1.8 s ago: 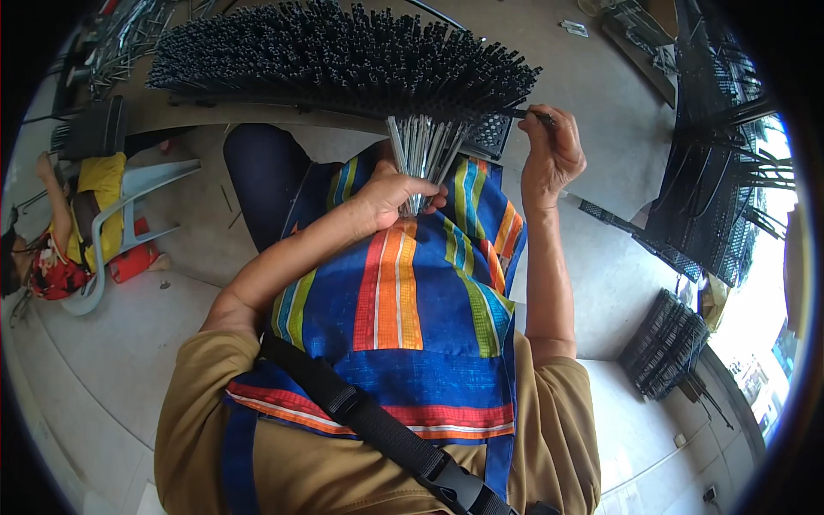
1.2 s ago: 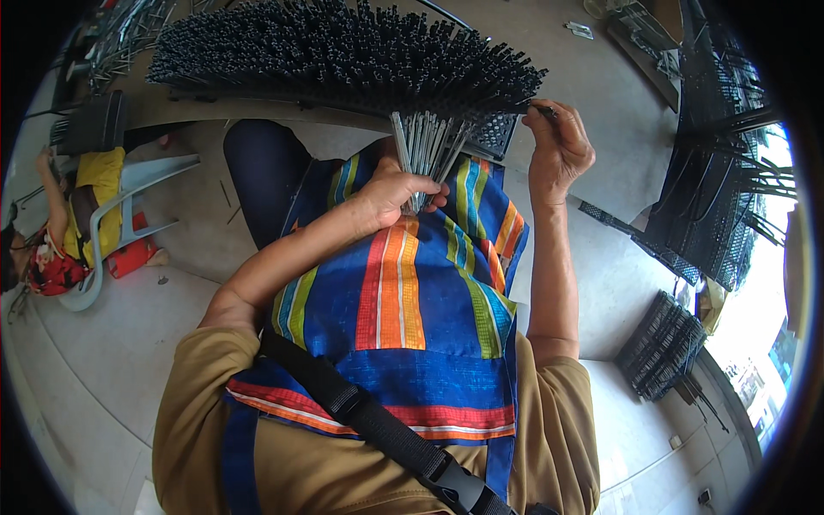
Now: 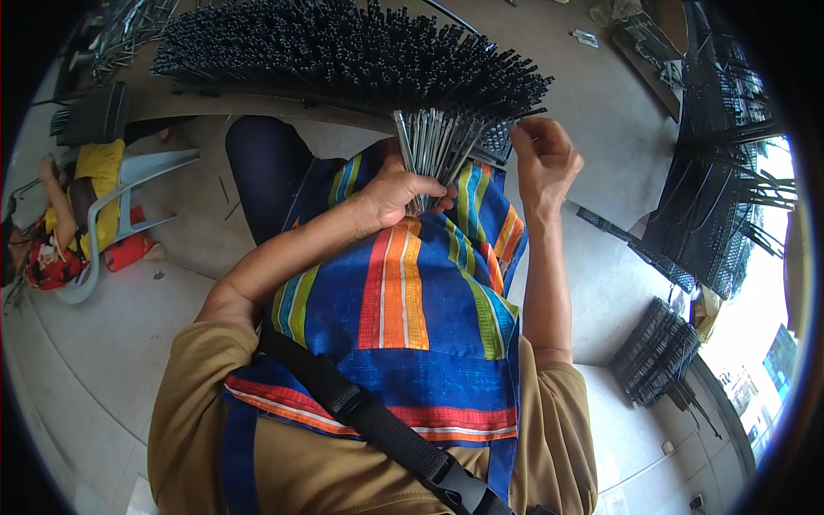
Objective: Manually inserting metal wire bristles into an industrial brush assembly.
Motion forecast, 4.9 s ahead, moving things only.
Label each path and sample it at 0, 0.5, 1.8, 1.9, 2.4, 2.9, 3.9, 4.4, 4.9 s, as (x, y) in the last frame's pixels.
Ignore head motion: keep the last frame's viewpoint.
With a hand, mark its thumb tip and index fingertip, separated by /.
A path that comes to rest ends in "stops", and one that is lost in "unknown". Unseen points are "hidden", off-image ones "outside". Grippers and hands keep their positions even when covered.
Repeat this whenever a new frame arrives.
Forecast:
bundle of silver metal rods: (431, 152) (426, 148) (437, 161) (440, 166) (436, 162) (438, 168) (422, 155) stops
thin metal rod: hidden (541, 133) hidden hidden (551, 185) (479, 175) (506, 118) (481, 93) hidden
right hand: (515, 130)/(521, 126) (567, 133)/(573, 126) (504, 253)/(511, 247) (502, 258)/(508, 252) (558, 194)/(551, 199) (491, 165)/(490, 166) (503, 110)/(512, 108) (480, 95)/(489, 91) (489, 118)/(494, 122)

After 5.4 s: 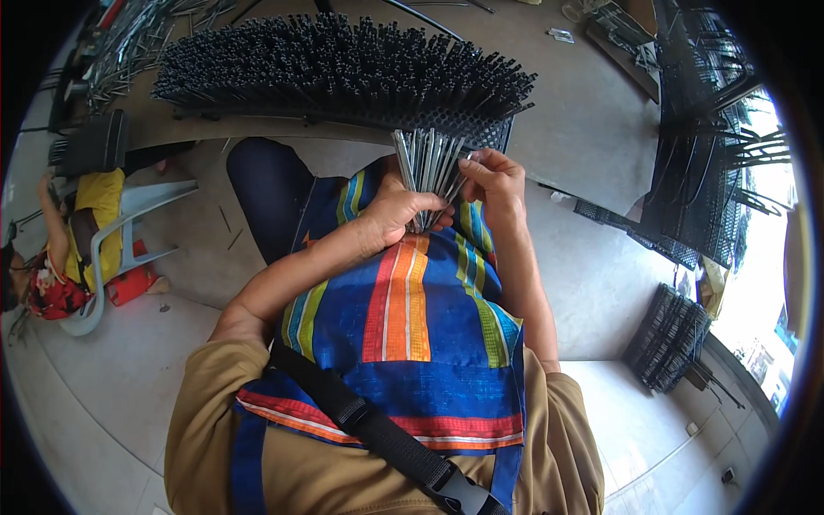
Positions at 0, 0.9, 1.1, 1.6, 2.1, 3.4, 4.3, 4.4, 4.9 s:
thin metal rod: (458, 178) (505, 116) (512, 113) (494, 105) hidden hidden hidden hidden hidden
thin metal rod: hidden hidden hidden hidden hidden hidden (470, 181) (479, 176) (519, 123)
right hand: (465, 160)/(468, 166) (512, 117)/(515, 113) (507, 114)/(511, 110) (497, 109)/(504, 102) (490, 119)/(495, 110) (469, 168)/(475, 167) (489, 154)/(490, 159) (500, 149)/(499, 156) (530, 126)/(536, 122)

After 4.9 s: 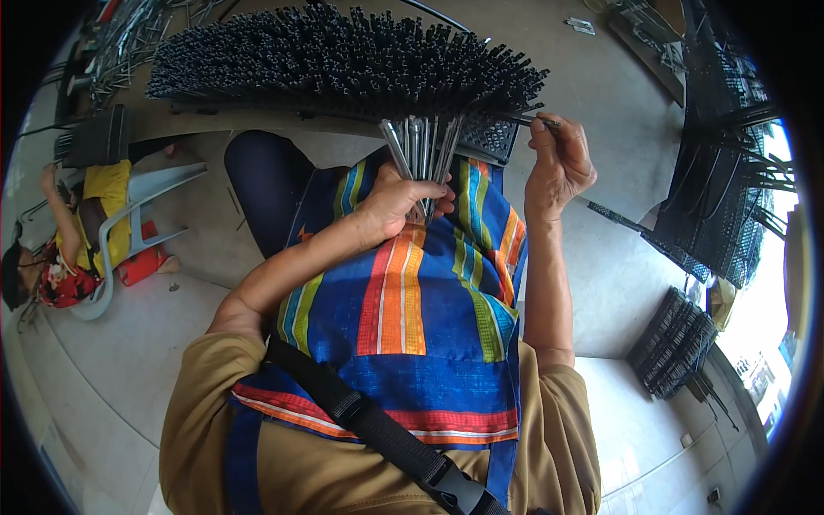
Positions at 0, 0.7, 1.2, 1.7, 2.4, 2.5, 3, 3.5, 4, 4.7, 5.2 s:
thin metal rod: hidden hidden (472, 173) (534, 127) (523, 118) (526, 114) hidden hidden hidden hidden hidden
thin metal rod: hidden hidden hidden hidden hidden hidden hidden (532, 146) (532, 124) (527, 123) hidden
right hand: (536, 123)/(542, 119) (509, 120)/(517, 115) (497, 144)/(495, 147) (561, 127)/(567, 128) (533, 118)/(541, 115) (523, 118)/(531, 113) (517, 121)/(525, 106) (562, 141)/(567, 136) (556, 118)/(563, 116) (551, 120)/(557, 113) (518, 148)/(534, 128)

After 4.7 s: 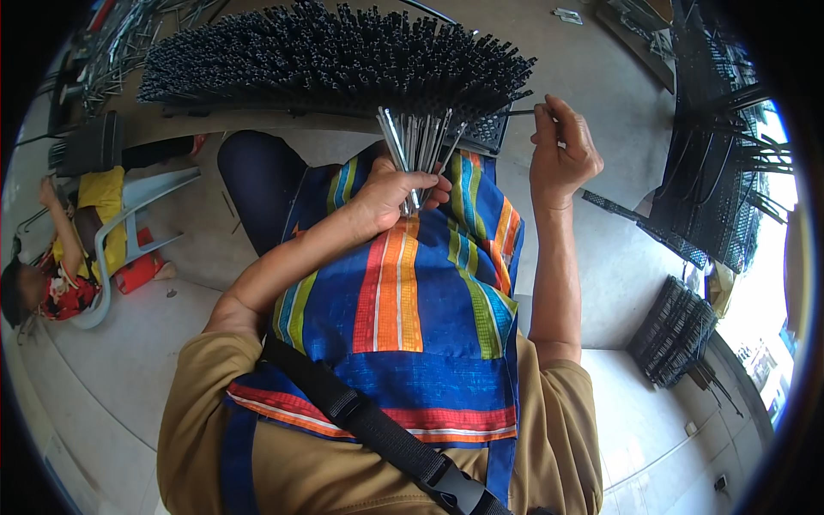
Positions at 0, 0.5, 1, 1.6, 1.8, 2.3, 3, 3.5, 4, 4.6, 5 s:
bundle of silver metal rods: (417, 148) (420, 148) (412, 151) (401, 152) (404, 148) (408, 146) (414, 144) (415, 143) (413, 146) (418, 152) (408, 145)
thin metal rod: hidden hidden (450, 175) (484, 102) (490, 105) (454, 74) hidden hidden hidden hidden hidden
thin metal rod: hidden hidden hidden hidden hidden hidden (492, 112) (488, 90) (480, 85) hidden hidden
right hand: (543, 109)/(549, 101) (511, 138)/(525, 117) (462, 150)/(470, 163) (492, 100)/(499, 98) (480, 105)/(487, 104) (458, 81)/(459, 71) (507, 103)/(515, 97) (494, 89)/(499, 84) (483, 92)/(487, 82) (460, 139)/(466, 146) (446, 186)/(445, 176)

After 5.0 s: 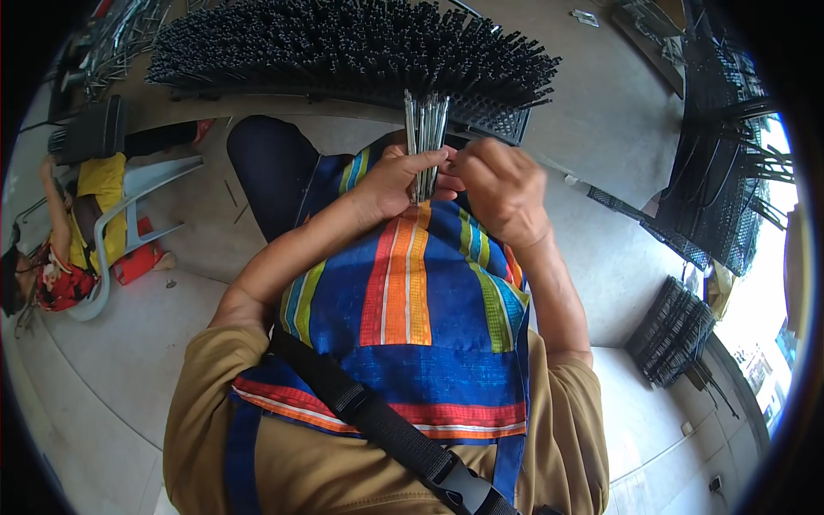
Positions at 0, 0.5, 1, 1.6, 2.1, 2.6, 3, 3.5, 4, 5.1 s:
bundle of silver metal rods: (425, 135) (429, 143) (432, 139) (433, 138) (434, 141) (427, 140) (427, 138) (434, 139) (436, 143) (442, 145)
thin metal rod: (481, 160) (498, 169) (513, 141) (521, 101) hidden hidden hidden hidden hidden hidden
thin metal rod: hidden hidden hidden hidden hidden hidden hidden (497, 153) (540, 112) hidden
left hand: (447, 156)/(451, 161) (446, 179)/(450, 169) (444, 165)/(451, 154) (445, 166)/(450, 159) (448, 169)/(454, 162) (446, 158)/(452, 163) (444, 169)/(452, 159) (447, 165)/(456, 157) (446, 170)/(454, 163) (455, 175)/(463, 173)
right hand: (465, 177)/(465, 166) (527, 138)/(526, 139) (534, 131)/(535, 130) (515, 99)/(520, 93) (486, 117)/(498, 118) (496, 151)/(503, 152) (472, 166)/(476, 156) (511, 141)/(509, 145) (535, 110)/(540, 107) (472, 146)/(478, 151)

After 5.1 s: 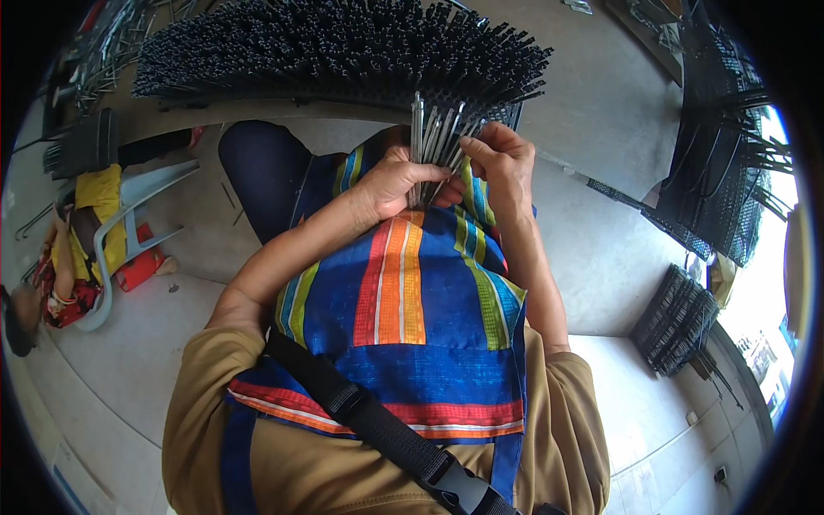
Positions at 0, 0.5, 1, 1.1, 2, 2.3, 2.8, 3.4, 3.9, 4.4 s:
thin metal rod: (463, 149) (472, 154) (462, 155) (462, 157) (470, 146) (469, 152) (467, 161) (534, 111) (525, 105) hidden
left hand: (448, 171)/(457, 169) (439, 155)/(447, 163) (446, 169)/(458, 168) (448, 172)/(460, 171) (442, 157)/(445, 158) (439, 161)/(446, 159) (442, 165)/(451, 163) (442, 169)/(449, 160) stops
right hand: (464, 141)/(471, 146) (487, 139)/(493, 142) (466, 132)/(469, 135) (464, 134)/(467, 139) (441, 197)/(435, 183) (465, 180)/(468, 174) (480, 141)/(478, 137) (549, 115)/(555, 110) (532, 109)/(540, 102) (536, 106)/(547, 100)

